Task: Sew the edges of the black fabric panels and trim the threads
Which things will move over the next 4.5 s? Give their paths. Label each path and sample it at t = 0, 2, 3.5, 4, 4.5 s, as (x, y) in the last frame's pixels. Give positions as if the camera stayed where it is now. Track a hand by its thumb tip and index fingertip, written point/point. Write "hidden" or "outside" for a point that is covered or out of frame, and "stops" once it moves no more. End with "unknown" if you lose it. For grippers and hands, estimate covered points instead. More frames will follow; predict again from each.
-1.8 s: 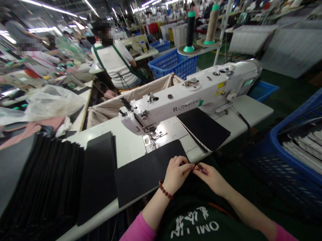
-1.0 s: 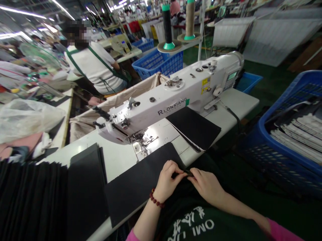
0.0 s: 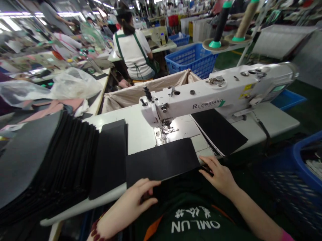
black fabric panel: (162, 163) outside (21, 164) stops
black fabric panel: (110, 157) (110, 157) (109, 154) (155, 174) (157, 174)
thread snips: (205, 167) (174, 138) (173, 131) (172, 147) (167, 146)
right hand: (203, 169)/(200, 159) (165, 142)/(166, 142) (168, 128)/(165, 132) (171, 149)/(167, 145) (171, 146)/(161, 140)

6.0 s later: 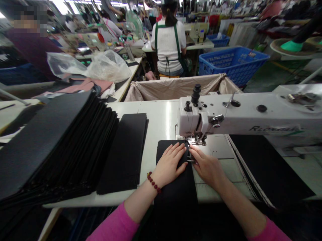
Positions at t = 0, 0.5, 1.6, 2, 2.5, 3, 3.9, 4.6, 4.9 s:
black fabric panel: (175, 184) (176, 182) (175, 178) (174, 171) (174, 158) (173, 144) (171, 128) (170, 122) (170, 122)
left hand: (187, 164)/(188, 149) (187, 168)/(188, 149) (184, 163)/(188, 151) (183, 161)/(188, 151) (181, 159)/(186, 150) (180, 158)/(186, 149) (179, 157)/(184, 148) (180, 155)/(183, 142) (180, 155)/(182, 142)

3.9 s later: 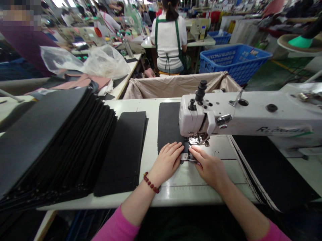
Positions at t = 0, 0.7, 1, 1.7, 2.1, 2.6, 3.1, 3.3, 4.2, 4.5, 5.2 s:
black fabric panel: (172, 127) (171, 122) (171, 121) (171, 121) (172, 119) (170, 144) (169, 185) outside outside (177, 193) (171, 181)
thread snips: (193, 161) (193, 160) (193, 160) (194, 161) (196, 160) (203, 159) (203, 178) (223, 196) (285, 221) (279, 233) (259, 230)
left hand: (180, 157)/(186, 148) (181, 155)/(184, 143) (181, 156)/(184, 142) (182, 155)/(184, 142) (181, 156)/(182, 140) (188, 179)/(183, 156) outside/(175, 223) outside/(115, 206) (122, 203)/(131, 185) (98, 215)/(113, 200) (229, 204)/(233, 200)
right hand: (199, 162)/(190, 149) (198, 162)/(190, 150) (199, 162)/(190, 150) (199, 162)/(190, 150) (199, 161)/(191, 150) (203, 160)/(197, 155) (201, 178)/(189, 174) (211, 201)/(204, 196) (264, 231)/(261, 229) (261, 228)/(244, 209) (246, 223)/(240, 223)

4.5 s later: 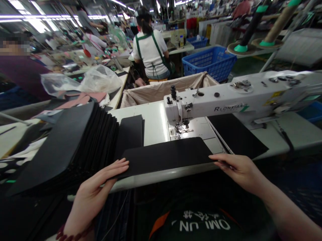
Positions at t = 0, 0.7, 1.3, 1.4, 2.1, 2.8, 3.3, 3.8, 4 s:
black fabric panel: (167, 157) (165, 158) (165, 158) (165, 158) (169, 156) (173, 160) (171, 159) (181, 171) (186, 186)
thread snips: (226, 164) (226, 175) (209, 164) (208, 163) (207, 167) (194, 125) (202, 156) (231, 148) (238, 146)
left hand: (119, 177)/(127, 168) (208, 165)/(211, 162) (205, 159)/(202, 161) (205, 158)/(202, 161) (154, 180)/(158, 165) (155, 183)/(161, 175) (147, 181)/(151, 174) (138, 165)/(138, 165) (137, 166)/(137, 171)
right hand: (218, 165)/(210, 159) (218, 172)/(216, 175) (209, 165)/(212, 168) (209, 164)/(211, 167) (203, 167)/(199, 156) (186, 124)/(187, 130) (194, 163)/(192, 149) (218, 150)/(219, 151) (226, 152)/(226, 152)

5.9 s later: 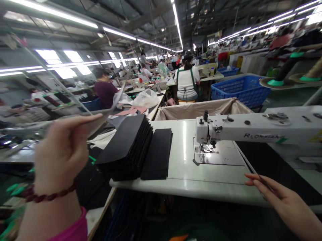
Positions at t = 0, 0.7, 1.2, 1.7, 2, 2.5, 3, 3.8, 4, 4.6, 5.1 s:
black fabric panel: (161, 170) (119, 140) stops
black fabric panel: (157, 153) (157, 153) (213, 188) (188, 184) (191, 180) (193, 176) (193, 177) (193, 173) (193, 169) (193, 158) (191, 148)
thread snips: (264, 184) (290, 194) (237, 174) (205, 161) stops
right hand: (256, 185)/(249, 175) (290, 199)/(284, 193) (205, 224)/(201, 219) (208, 162)/(202, 153) stops

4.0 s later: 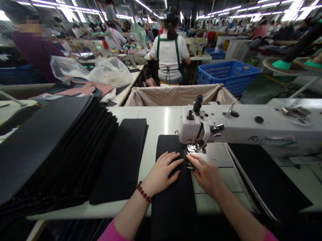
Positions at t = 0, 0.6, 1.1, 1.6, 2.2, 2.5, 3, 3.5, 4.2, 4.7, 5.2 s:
black fabric panel: (174, 178) (173, 162) (172, 148) (171, 138) (170, 130) (170, 129) (170, 128) (170, 128) (170, 127) (166, 145) (170, 179)
thread snips: (191, 168) (191, 168) (191, 168) (191, 168) (192, 169) (192, 168) (193, 168) (192, 168) (193, 168) (198, 165) (200, 166)
left hand: (178, 171)/(185, 161) (177, 170)/(184, 160) (176, 169)/(183, 160) (177, 168)/(183, 159) (179, 166)/(181, 151) (179, 166)/(181, 150) (179, 165)/(180, 150) (180, 165)/(180, 148) (180, 165)/(177, 147) (191, 197)/(183, 167) (178, 235)/(187, 210)
right hand: (195, 168)/(187, 156) (195, 168)/(188, 156) (195, 168)/(188, 156) (196, 168)/(188, 156) (196, 169)/(188, 156) (196, 169)/(189, 156) (195, 168)/(188, 157) (196, 169)/(189, 157) (196, 169)/(189, 158) (201, 169)/(193, 156) (201, 169)/(194, 162)

